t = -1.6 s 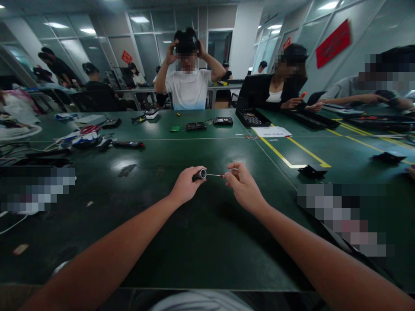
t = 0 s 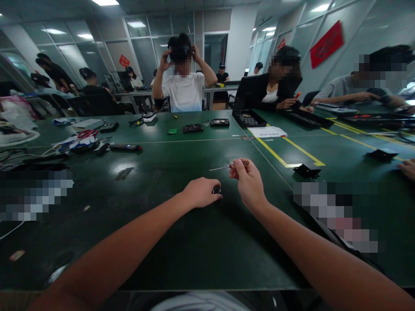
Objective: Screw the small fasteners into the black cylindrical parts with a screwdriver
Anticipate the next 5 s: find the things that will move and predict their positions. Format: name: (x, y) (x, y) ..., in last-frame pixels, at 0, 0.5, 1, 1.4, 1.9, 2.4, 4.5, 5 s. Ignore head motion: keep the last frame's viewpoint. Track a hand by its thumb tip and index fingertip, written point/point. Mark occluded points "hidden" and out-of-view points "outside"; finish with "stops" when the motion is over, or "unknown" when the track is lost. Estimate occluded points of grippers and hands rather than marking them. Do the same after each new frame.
black cylindrical body with silver rim: (215, 189) (205, 189) (147, 182) (64, 192) (44, 203) (39, 203) hidden hidden
left hand: (221, 197)/(220, 189) (209, 196)/(211, 193) (156, 172)/(160, 175) (69, 186)/(69, 182) (48, 199)/(46, 192) (41, 200)/(43, 191) unknown
right hand: (236, 160)/(233, 164) (233, 161)/(231, 165) (232, 162)/(229, 166) (230, 163)/(227, 167) (229, 163)/(227, 168) stops

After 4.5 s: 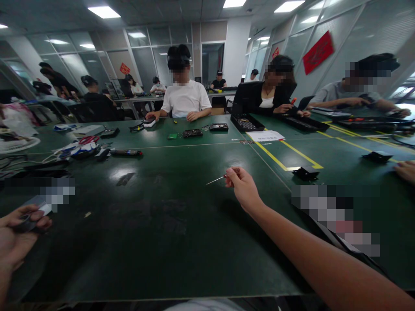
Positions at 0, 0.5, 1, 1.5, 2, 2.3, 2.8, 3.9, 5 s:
black cylindrical body with silver rim: hidden hidden (52, 210) (159, 175) (193, 186) stops
small thin screwdriver: (224, 177) (224, 177) (223, 178) (223, 177) (220, 179) (219, 177) (218, 178) (217, 179) (217, 184)
right hand: (228, 168)/(226, 174) (227, 169)/(225, 174) (227, 169)/(225, 174) (225, 170)/(224, 175) (223, 173)/(222, 176) (221, 174)/(220, 174) (220, 175)/(218, 174) (218, 179)/(217, 177) (220, 180)/(215, 175)

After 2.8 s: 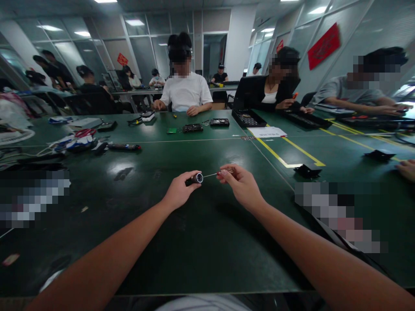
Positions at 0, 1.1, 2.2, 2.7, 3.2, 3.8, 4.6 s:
small thin screwdriver: (219, 174) (218, 175) (218, 180) (219, 181) (217, 179) (218, 175) (227, 171)
small round metal end cap: (200, 178) (199, 178) (199, 178) (201, 180) (199, 179) (201, 181) (211, 190)
right hand: (221, 171)/(219, 170) (219, 175)/(218, 173) (221, 175)/(216, 170) (222, 175)/(218, 171) (218, 177)/(219, 174) (220, 173)/(221, 172) (234, 163)/(233, 168)

